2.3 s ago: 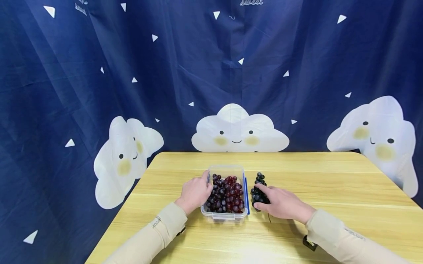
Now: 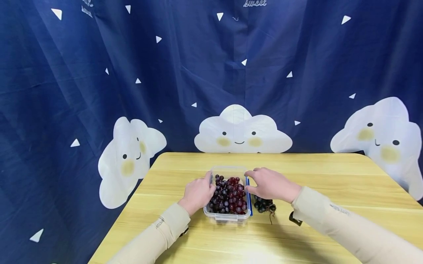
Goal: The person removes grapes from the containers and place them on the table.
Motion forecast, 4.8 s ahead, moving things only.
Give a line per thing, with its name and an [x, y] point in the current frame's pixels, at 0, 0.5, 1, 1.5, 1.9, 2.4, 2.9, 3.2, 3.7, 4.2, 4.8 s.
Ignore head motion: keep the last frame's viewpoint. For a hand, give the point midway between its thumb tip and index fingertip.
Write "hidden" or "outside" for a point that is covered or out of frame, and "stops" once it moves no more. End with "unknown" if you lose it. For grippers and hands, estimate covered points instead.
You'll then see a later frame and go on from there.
right hand: [244, 183] [231, 183] [228, 185] [224, 180] [224, 183] [229, 184] stops

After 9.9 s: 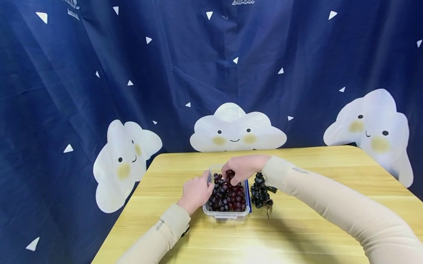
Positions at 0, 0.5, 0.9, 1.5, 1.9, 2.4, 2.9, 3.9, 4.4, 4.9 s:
bunch of red grapes: [237, 194] [236, 191] [235, 187] [239, 178] [247, 172] [264, 174] [277, 178] [289, 192] [290, 190] [291, 187]
right hand: [228, 183] [229, 182] [229, 177] [234, 167] [244, 163] [263, 163] [276, 167] [288, 182] [287, 177] [286, 174]

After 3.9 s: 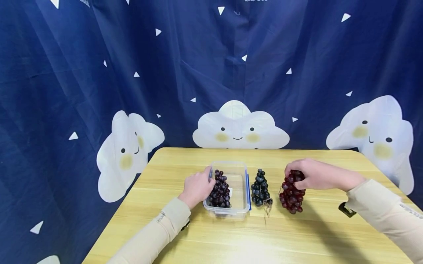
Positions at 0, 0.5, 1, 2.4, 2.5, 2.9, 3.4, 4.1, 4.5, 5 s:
bunch of red grapes: [292, 193] [293, 190] [293, 188] [289, 184] [288, 184] [289, 183] [292, 181] [292, 180] stops
right hand: [292, 182] [291, 178] [290, 174] [281, 170] [281, 170] [278, 168] [277, 168] [283, 164] [288, 174] [289, 178]

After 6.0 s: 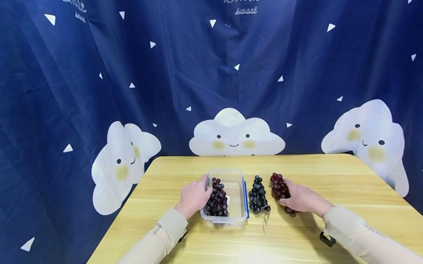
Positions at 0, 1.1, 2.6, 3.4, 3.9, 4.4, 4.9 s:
right hand: [281, 192] [279, 188] [271, 180] stops

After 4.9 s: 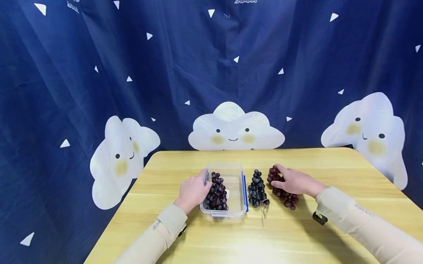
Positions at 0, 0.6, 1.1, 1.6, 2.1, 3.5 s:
bunch of red grapes: [282, 188] [276, 175] stops
right hand: [273, 175] [259, 172] [240, 168] [223, 168] [217, 173] [212, 180]

